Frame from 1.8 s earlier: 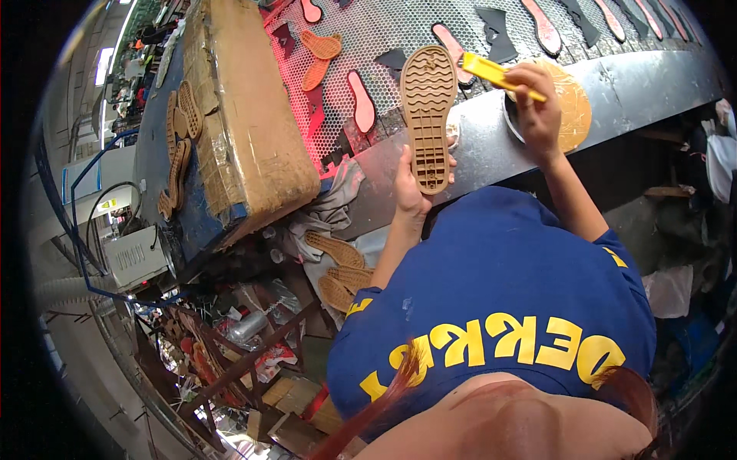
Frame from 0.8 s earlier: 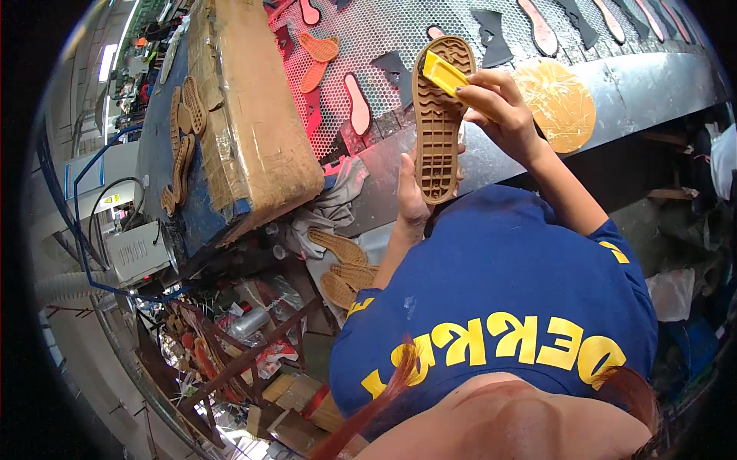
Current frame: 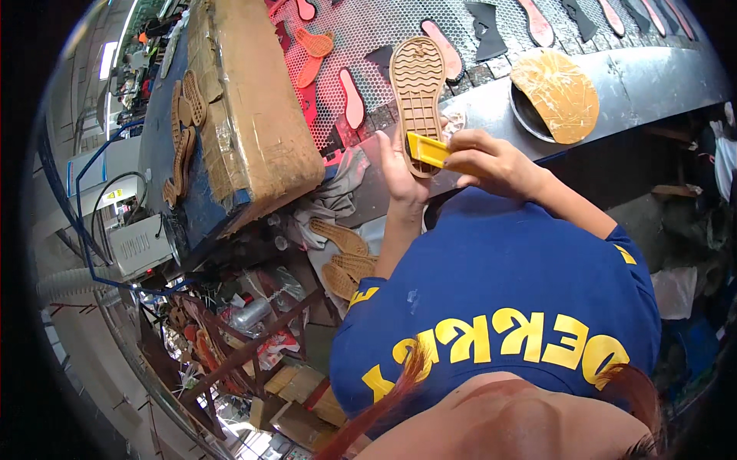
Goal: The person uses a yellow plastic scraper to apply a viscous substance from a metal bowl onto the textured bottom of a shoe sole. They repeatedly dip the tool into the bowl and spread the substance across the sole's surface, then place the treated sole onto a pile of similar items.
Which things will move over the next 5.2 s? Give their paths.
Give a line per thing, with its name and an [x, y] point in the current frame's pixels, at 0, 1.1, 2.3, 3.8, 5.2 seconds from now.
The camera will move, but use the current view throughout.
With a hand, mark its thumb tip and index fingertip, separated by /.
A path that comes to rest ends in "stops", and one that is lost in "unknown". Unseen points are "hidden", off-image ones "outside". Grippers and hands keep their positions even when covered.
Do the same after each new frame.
yellow plastic scraper: [431, 151] [436, 183] [533, 113] [471, 116] [405, 186]
tan rubber shoe sole: [419, 107] [453, 136] [382, 148] [401, 181] [421, 156]
left hand: [371, 132]/[420, 107] [378, 130]/[444, 126] [415, 161]/[378, 110] [449, 206]/[437, 148] [443, 156]/[409, 117]
right hand: [458, 184]/[452, 162] [479, 201]/[471, 184] [540, 122]/[535, 113] [500, 137]/[498, 119] [437, 247]/[435, 202]

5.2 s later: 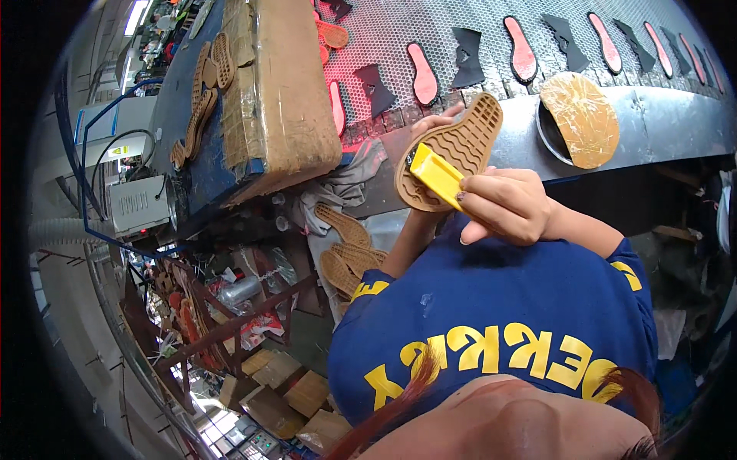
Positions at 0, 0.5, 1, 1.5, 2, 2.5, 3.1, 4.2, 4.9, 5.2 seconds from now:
yellow plastic scraper: [440, 177] [431, 183] [497, 103] [448, 133] [424, 160] [423, 169] [471, 144] [424, 119] [413, 178] [418, 183]
tan rubber shoe sole: [451, 153] [462, 152] [435, 123] [433, 136] [456, 153] [457, 157] [446, 158] [427, 134] stops
left hand: [475, 156]/[444, 114] [428, 132]/[465, 124] [416, 135]/[413, 96] [473, 160]/[440, 106] [454, 141]/[464, 113] [459, 156]/[454, 111] [485, 189]/[425, 109] [380, 92]/[438, 79] [387, 87]/[439, 77] [394, 91]/[436, 78]
right hand: [461, 243]/[468, 197] [460, 235]/[459, 205] [514, 114]/[526, 98] [479, 163]/[473, 157] [471, 196]/[460, 186] [472, 204]/[457, 195] [504, 174]/[499, 168] [455, 124]/[440, 119] [448, 176]/[427, 171] [461, 189]/[430, 182]

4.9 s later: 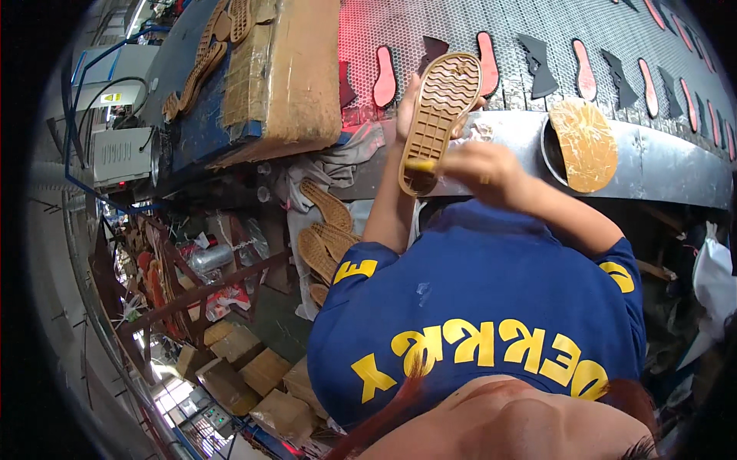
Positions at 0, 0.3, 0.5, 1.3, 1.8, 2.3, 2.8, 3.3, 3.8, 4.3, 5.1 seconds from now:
yellow plastic scraper: [424, 167] [425, 173] [459, 118] [568, 140] [531, 107] [540, 121] [557, 123] [544, 120] [555, 126] [559, 128] [568, 127]
tan rubber shoe sole: [438, 121] [435, 124] [435, 128] [386, 21] stops
stack of tan shoe soles: hidden hidden hidden [335, 256] [335, 256] [335, 256] [325, 250] [323, 180] [371, 147] stops
stack of tan shoe soles: hidden hidden hidden hidden hidden hidden [276, 336] [276, 336] [314, 281] [323, 269] [334, 199]
tan rubber shoe sole: [326, 205] [326, 205] [326, 205] [326, 205] [326, 205] [326, 205] [326, 205] [326, 205] [326, 205] [326, 205] [378, 230]
left hand: [412, 72]/[467, 75] [415, 78]/[461, 75] [412, 84]/[454, 80] [423, 75]/[429, 79] [359, 228]/[326, 225] [362, 239]/[324, 246] [334, 256]/[314, 262] [303, 209]/[299, 208] [353, 242]/[320, 267] [353, 253]/[319, 266] [327, 221]/[335, 226]
right hand: [457, 172]/[440, 163] [465, 187]/[439, 175] [462, 120]/[458, 107] [582, 141]/[580, 132] [543, 103]/[537, 97] [550, 116]/[546, 110] [569, 119]/[565, 112] [555, 117]/[551, 110] [566, 122]/[562, 117] [571, 125]/[566, 118] [578, 125]/[574, 116]

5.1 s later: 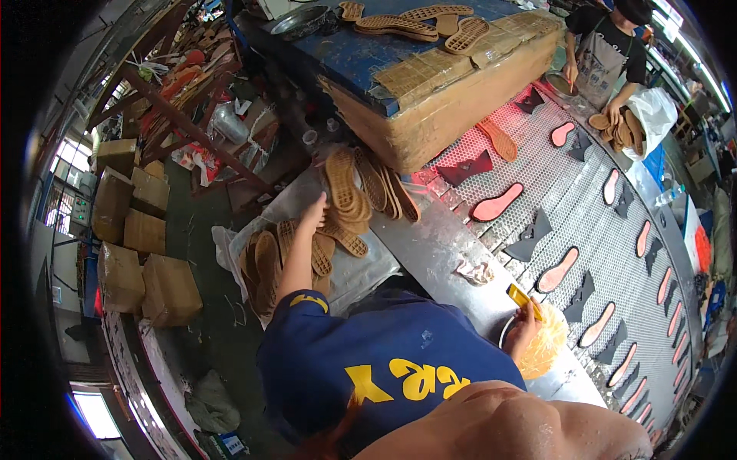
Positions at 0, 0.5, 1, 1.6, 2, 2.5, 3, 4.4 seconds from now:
yellow plastic scraper: [523, 300] [527, 303] [528, 311] [529, 311] [529, 305] [534, 309] [535, 313] [532, 304]
stack of tan shoe soles: [346, 187] [363, 198] stops
stack of tan shoe soles: [266, 262] [266, 262] [269, 263] [273, 264] [276, 263] [273, 264] [273, 253] [322, 234]
left hand: [325, 194]/[322, 204] [314, 243]/[284, 236] [290, 281]/[263, 277] [297, 285]/[267, 281] [298, 281]/[266, 278] [296, 279]/[265, 284] [290, 262]/[266, 270] [327, 237]/[302, 250]
right hand: [530, 304]/[533, 298] [534, 307]/[536, 301] [536, 316]/[539, 311] [535, 314]/[538, 308] [536, 310]/[538, 304] [541, 314]/[543, 307] [542, 316]/[544, 310] [539, 307]/[541, 303]

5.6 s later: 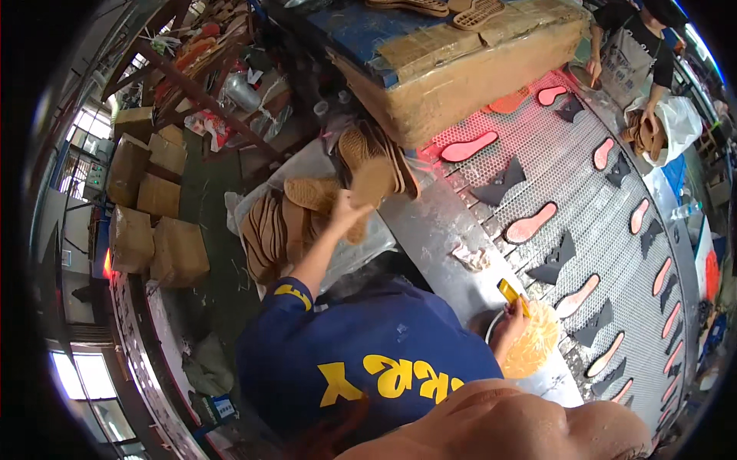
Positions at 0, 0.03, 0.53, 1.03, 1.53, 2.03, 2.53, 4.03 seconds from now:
yellow plastic scraper: [511, 296] [510, 296] [518, 321] [514, 306] hidden hidden hidden [514, 261]
tan rubber shoe sole: [368, 193] [381, 203] [424, 247] [431, 245] [445, 216] [448, 215] [446, 214] [468, 208]
left hand: [368, 207]/[354, 197] [377, 215]/[366, 204] [423, 251]/[415, 239] [433, 244]/[423, 243] [446, 209]/[437, 217] [443, 206]/[437, 212] [441, 209]/[438, 211] [457, 188]/[469, 212]
right hand: [520, 301]/[522, 296] [519, 300]/[521, 296] [526, 327]/[530, 320] [520, 311]/[522, 309] [529, 306]/[531, 304] [530, 332]/[530, 330] [524, 345]/[525, 342] [515, 272]/[521, 271]

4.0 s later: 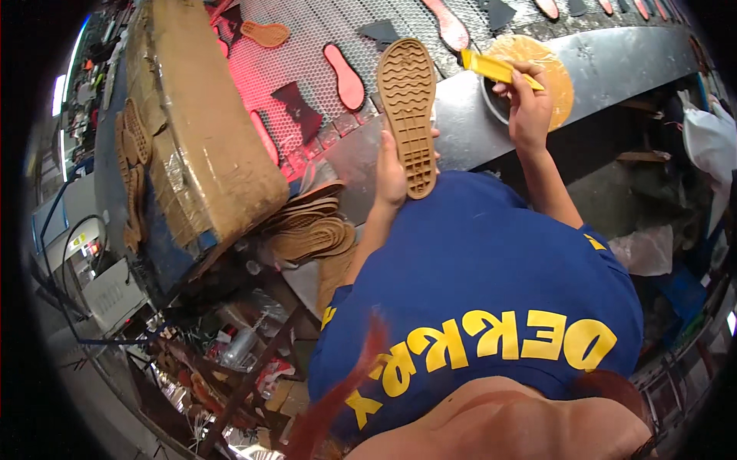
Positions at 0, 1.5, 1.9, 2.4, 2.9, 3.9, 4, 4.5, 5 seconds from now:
yellow plastic scraper: [496, 69] [393, 93] [395, 153] [393, 160] [421, 176] [514, 76] [504, 95] [502, 93] [505, 83]
tan rubber shoe sole: [410, 117] [386, 124] [380, 126] [376, 125] [405, 123] [386, 95] [353, 98] [359, 164] [359, 173]
left hand: [380, 130]/[415, 115] [324, 137]/[380, 106] [321, 139]/[367, 107] [319, 135]/[369, 102] [332, 114]/[412, 96] [346, 106]/[398, 78] [357, 128]/[359, 85] [389, 183]/[339, 126] [405, 186]/[384, 129]
right hand: [513, 72]/[512, 63] [418, 116]/[421, 101] [428, 174]/[425, 155] [422, 186]/[424, 164] [468, 213]/[462, 179] [535, 81]/[528, 70] [515, 103]/[513, 94] [510, 104]/[507, 96] [532, 111]/[522, 90]

